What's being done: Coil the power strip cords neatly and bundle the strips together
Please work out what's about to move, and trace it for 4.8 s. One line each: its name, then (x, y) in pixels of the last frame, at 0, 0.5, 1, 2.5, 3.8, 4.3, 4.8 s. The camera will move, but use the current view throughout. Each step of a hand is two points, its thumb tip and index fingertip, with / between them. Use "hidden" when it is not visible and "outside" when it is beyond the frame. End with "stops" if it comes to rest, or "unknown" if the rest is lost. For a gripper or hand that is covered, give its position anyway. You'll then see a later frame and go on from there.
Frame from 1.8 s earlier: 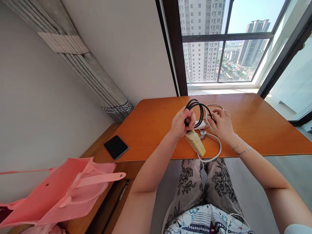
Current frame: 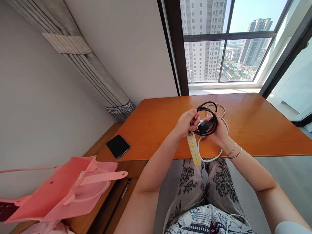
cream power strip with black cord: (194, 149) (195, 148) (195, 146) (202, 140) (203, 139) (205, 137) (209, 136)
left hand: (199, 106)/(194, 118) (198, 106)/(194, 117) (197, 104)/(193, 113) (187, 100)/(187, 114) (178, 107)/(182, 116) (176, 110)/(181, 122) (174, 115)/(181, 127)
right hand: (214, 111)/(208, 121) (207, 117)/(206, 121) (203, 123)/(208, 116) (200, 122)/(197, 127) (199, 141)/(201, 121) (202, 135)/(202, 124) (206, 133)/(197, 136)

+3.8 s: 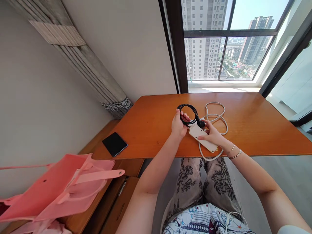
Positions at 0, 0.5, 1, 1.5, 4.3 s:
cream power strip with black cord: (203, 138) (207, 136) hidden hidden (254, 107)
left hand: (177, 104)/(182, 115) (175, 108)/(180, 121) (173, 113)/(181, 126) (180, 122)/(189, 132) (191, 130)/(192, 130)
right hand: (198, 139)/(200, 120) (202, 133)/(201, 122) (205, 132)/(197, 134) (204, 130)/(205, 129) (242, 107)/(252, 107)

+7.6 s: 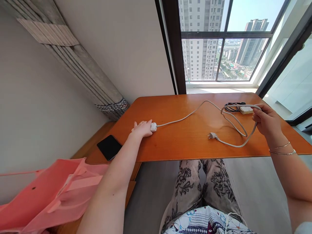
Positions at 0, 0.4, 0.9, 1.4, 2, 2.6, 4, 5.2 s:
left hand: (150, 132)/(152, 121) (198, 140)/(201, 130) (192, 135)/(194, 139) (175, 120)/(175, 104) (197, 132)/(205, 119) (199, 157)/(199, 155) (190, 125)/(192, 127) (192, 121)/(196, 109)
right hand: (251, 108)/(251, 108) (238, 98)/(238, 99) (222, 106)/(222, 109) (212, 119)/(206, 119) (200, 133)/(197, 129) (201, 147)/(193, 138) (205, 121)/(198, 127) (201, 126)/(196, 131)

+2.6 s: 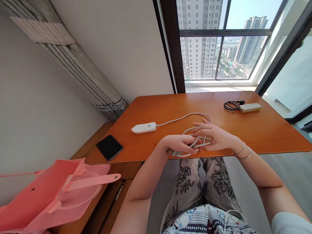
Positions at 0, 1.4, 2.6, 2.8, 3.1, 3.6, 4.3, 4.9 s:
left hand: (198, 155)/(198, 154) (189, 124)/(191, 126) (190, 119)/(195, 108) (179, 110)/(178, 96) (187, 113)/(183, 100) (187, 129)/(184, 117) (176, 123)/(175, 119) (158, 120)/(165, 114)
right hand: (200, 146)/(192, 137) (204, 119)/(197, 126) (200, 124)/(195, 129) (195, 140)/(193, 136) (195, 154)/(190, 143) (192, 149)/(190, 136) (188, 162)/(184, 143) (186, 134)/(186, 128)

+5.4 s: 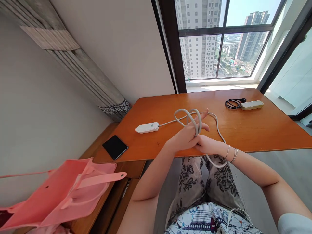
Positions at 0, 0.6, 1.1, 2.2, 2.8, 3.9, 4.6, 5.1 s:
left hand: (201, 136)/(207, 134) (204, 135)/(209, 132) (207, 145)/(204, 148) (194, 133)/(197, 127) (194, 129)/(193, 138) (194, 122)/(189, 133) (191, 124)/(187, 130) (184, 117)/(187, 120)
right hand: (192, 145)/(188, 145) (204, 133)/(203, 130) (204, 134)/(195, 127) (210, 117)/(206, 120) (207, 118)/(212, 126) (208, 113)/(206, 125) (206, 118)/(204, 124) (205, 117)/(205, 124)

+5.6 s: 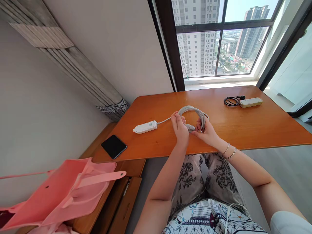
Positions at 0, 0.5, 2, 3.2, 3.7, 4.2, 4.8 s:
left hand: (177, 111)/(180, 115) (190, 125)/(186, 116) (189, 123)/(187, 119) (193, 120)/(189, 118) (195, 119)/(194, 120) (196, 122)/(194, 124) (197, 115)/(197, 123)
right hand: (190, 133)/(197, 123) (196, 125)/(200, 118) (195, 131)/(197, 126) (196, 130)/(199, 128) (207, 111)/(209, 122) (210, 110)/(209, 122) (202, 116)/(207, 126)

